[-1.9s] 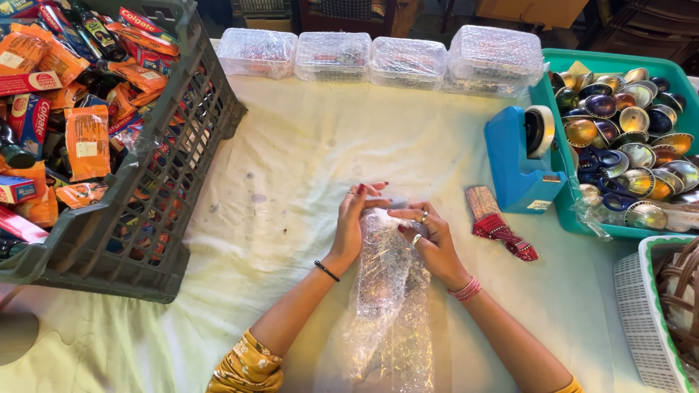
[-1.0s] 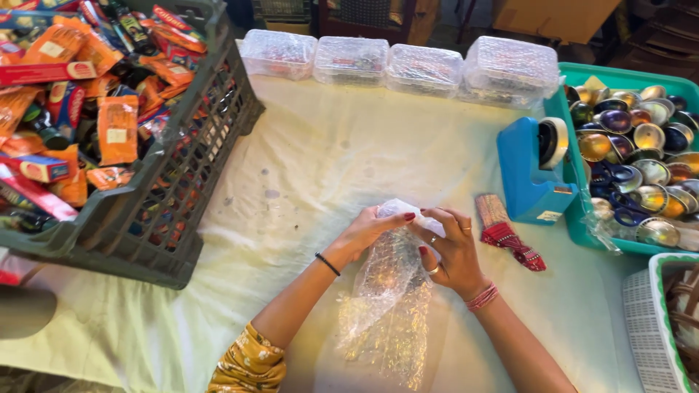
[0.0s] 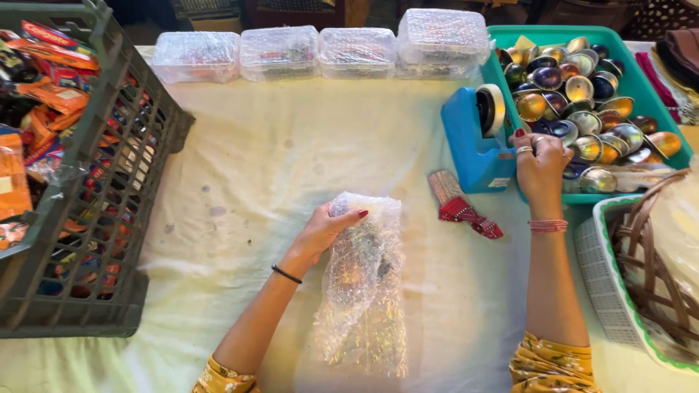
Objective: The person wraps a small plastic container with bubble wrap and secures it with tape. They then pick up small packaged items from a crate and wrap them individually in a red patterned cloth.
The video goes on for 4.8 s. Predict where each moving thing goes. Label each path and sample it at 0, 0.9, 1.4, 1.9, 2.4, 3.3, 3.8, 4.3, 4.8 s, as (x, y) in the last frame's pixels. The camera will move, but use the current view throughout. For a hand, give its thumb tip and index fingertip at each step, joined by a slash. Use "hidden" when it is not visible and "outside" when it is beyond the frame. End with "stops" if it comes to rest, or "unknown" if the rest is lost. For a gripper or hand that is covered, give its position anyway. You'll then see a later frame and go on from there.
bubble-wrapped plastic container: (364, 262) (362, 263) (365, 259) (381, 254) (383, 255) (383, 254) (385, 256) (362, 225) (356, 191)
strip of clear tape: hidden (505, 136) (511, 150) (496, 173) (374, 204) (374, 203) (368, 206) hidden hidden
left hand: (364, 215)/(367, 210) (362, 213)/(365, 210) (359, 210)/(361, 207) (358, 209)/(354, 202) (358, 212)/(349, 203) (357, 213)/(347, 201) (362, 219)/(350, 201) (329, 204)/(319, 190) (282, 190)/(300, 181)
right hand: (524, 134)/(527, 138) (515, 143)/(514, 141) (513, 165)/(522, 156) (501, 176)/(511, 168) (379, 212)/(382, 202) (380, 206)/(386, 198) (372, 210)/(381, 204) (385, 208)/(406, 184) (396, 205)/(406, 165)

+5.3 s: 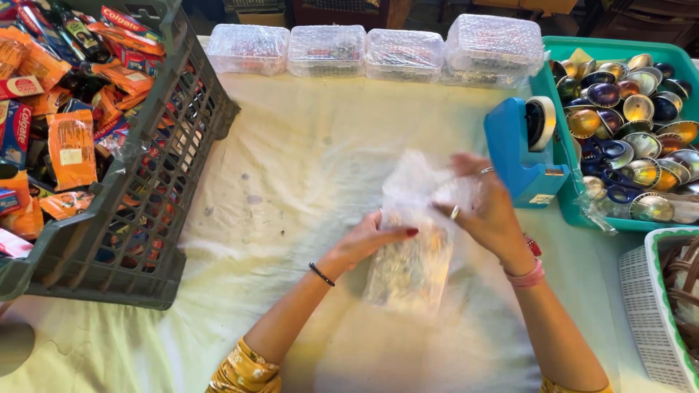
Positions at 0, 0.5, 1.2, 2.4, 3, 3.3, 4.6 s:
bubble-wrapped plastic container: (413, 253) (407, 245) (410, 256) (413, 264) (421, 278) (419, 278) (414, 279)
left hand: (412, 239)/(417, 226) (375, 193)/(393, 198) (382, 200)/(395, 203) (390, 205)/(403, 207) (399, 214)/(409, 219) (397, 215)/(407, 216) (404, 215)/(413, 209)
right hand: (437, 207)/(454, 169) (420, 208)/(411, 199) (406, 214)/(428, 190) (436, 192)/(447, 177) (423, 205)/(428, 203) (421, 214)/(415, 211) (420, 215)/(420, 211)

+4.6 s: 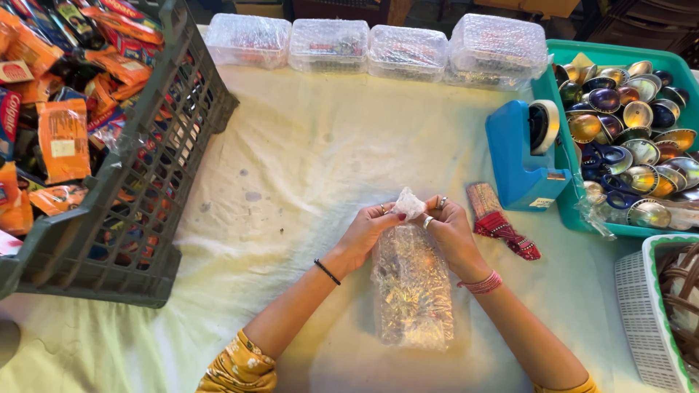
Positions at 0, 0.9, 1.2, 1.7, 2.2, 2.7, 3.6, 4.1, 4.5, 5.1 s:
bubble-wrapped plastic container: (412, 282) (405, 270) (401, 264) (402, 262) (400, 262) (406, 257) stops
strip of clear tape: hidden hidden hidden hidden hidden hidden (551, 150) (553, 161) (552, 167) (552, 173)
left hand: (402, 216)/(412, 210) (407, 223)/(396, 192) (407, 225)/(402, 200) (394, 215)/(393, 195) stops
right hand: (418, 216)/(418, 212) (419, 208)/(417, 200) (418, 218)/(411, 203) (407, 235)/(403, 207) (395, 243)/(398, 228) (525, 162)/(528, 159) (555, 163)/(552, 162) (567, 183)/(557, 184) (559, 185)/(554, 187) (558, 187)/(557, 184)

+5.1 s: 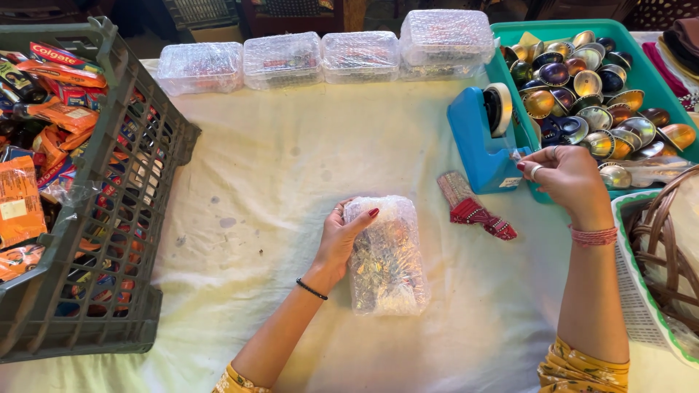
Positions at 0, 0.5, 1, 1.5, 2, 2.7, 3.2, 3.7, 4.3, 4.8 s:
bubble-wrapped plastic container: (387, 255) (383, 255) (383, 248) (378, 249) (374, 257) (391, 254) (392, 256) (318, 209) (358, 201) (358, 204)
strip of clear tape: (517, 154) (517, 157) (505, 170) (384, 202) (379, 209) (382, 204) hidden hidden hidden hidden
left hand: (373, 210)/(365, 199) (372, 210)/(364, 198) (365, 208)/(354, 198) (363, 212)/(351, 200) (367, 218)/(355, 203) (367, 218)/(355, 203) (370, 216)/(358, 201) (292, 187)/(282, 181) (328, 193)/(329, 181) (331, 194)/(326, 175)
right hand: (524, 166)/(523, 164) (516, 169)/(535, 160) (522, 185)/(518, 168) (381, 212)/(392, 202) (378, 214)/(396, 209) (378, 204)/(400, 209) (383, 200)/(403, 202) (357, 261)/(351, 205) (426, 183)/(404, 174) (408, 186)/(406, 164)

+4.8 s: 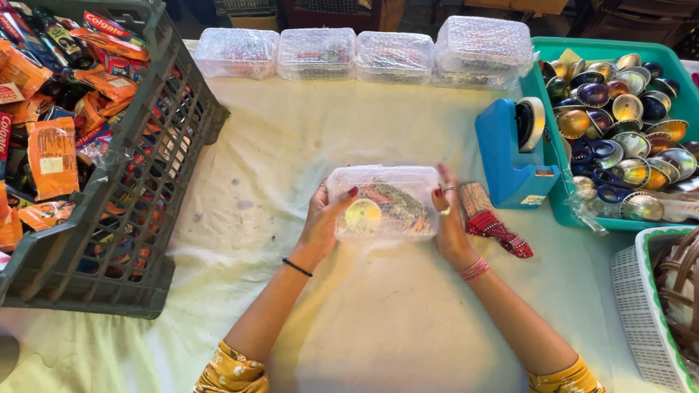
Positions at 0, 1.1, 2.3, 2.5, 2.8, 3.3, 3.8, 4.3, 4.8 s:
bubble-wrapped plastic container: (384, 202) (362, 94) (396, 41) (391, 50) stops
orange sachet with white label: (52, 158) (52, 158) (52, 158) (52, 158) (52, 158) (52, 158) (52, 158) (12, 154) hidden
left hand: (353, 191)/(350, 172) (354, 200)/(340, 176) (359, 202)/(346, 179) (356, 204)/(344, 181) (350, 210)/(336, 186) (350, 213)/(338, 189) (136, 162)/(94, 145) (69, 170)/(19, 159) (100, 166)/(47, 170)
right hand: (431, 191)/(430, 170) (377, 125)/(362, 99) (399, 108)/(393, 66) (408, 149)/(406, 125) (427, 232)/(414, 208) (590, 165)/(614, 152) (360, 239)/(364, 206) (319, 284)/(309, 255) (321, 284)/(308, 256)

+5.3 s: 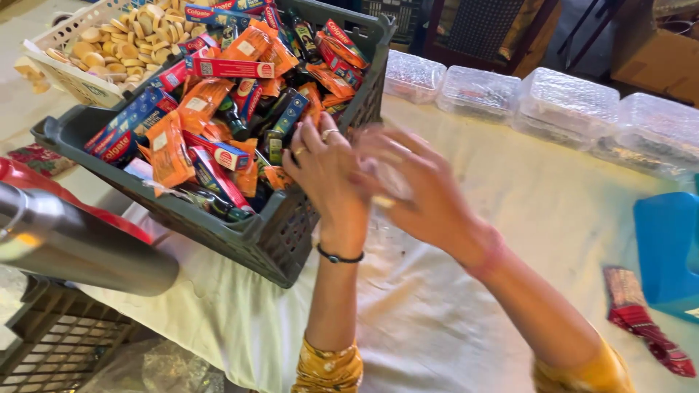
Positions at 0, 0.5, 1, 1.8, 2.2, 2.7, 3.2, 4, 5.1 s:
red patterned cloth: (639, 321) (639, 321) (639, 321) (639, 321) (626, 302) (610, 277) (576, 281) stops
orange sachet with white label: hidden hidden (475, 173) (443, 236) stops
small red and blue toothpaste box: (216, 151) (217, 130) (519, 205) (458, 215) (459, 230) stops
small dark green bottle: hidden hidden hidden (559, 252) (557, 260) (556, 280) (556, 279) (557, 277) hidden
left hand: (359, 141)/(322, 120) (381, 134)/(331, 109) (462, 184)/(470, 172) (466, 247)/(463, 223) (556, 306)/(565, 265) (545, 290)/(548, 241) (535, 284)/(542, 238) (564, 297)/(560, 249) (543, 263)/(545, 257)
right hand: (359, 186)/(354, 153) (254, 138)/(253, 121) (551, 246)/(549, 228) (548, 296)/(556, 272) (617, 294)/(618, 281) (560, 297)/(559, 273) (560, 307)/(554, 274) (596, 285)/(582, 271) (607, 285)/(612, 271)

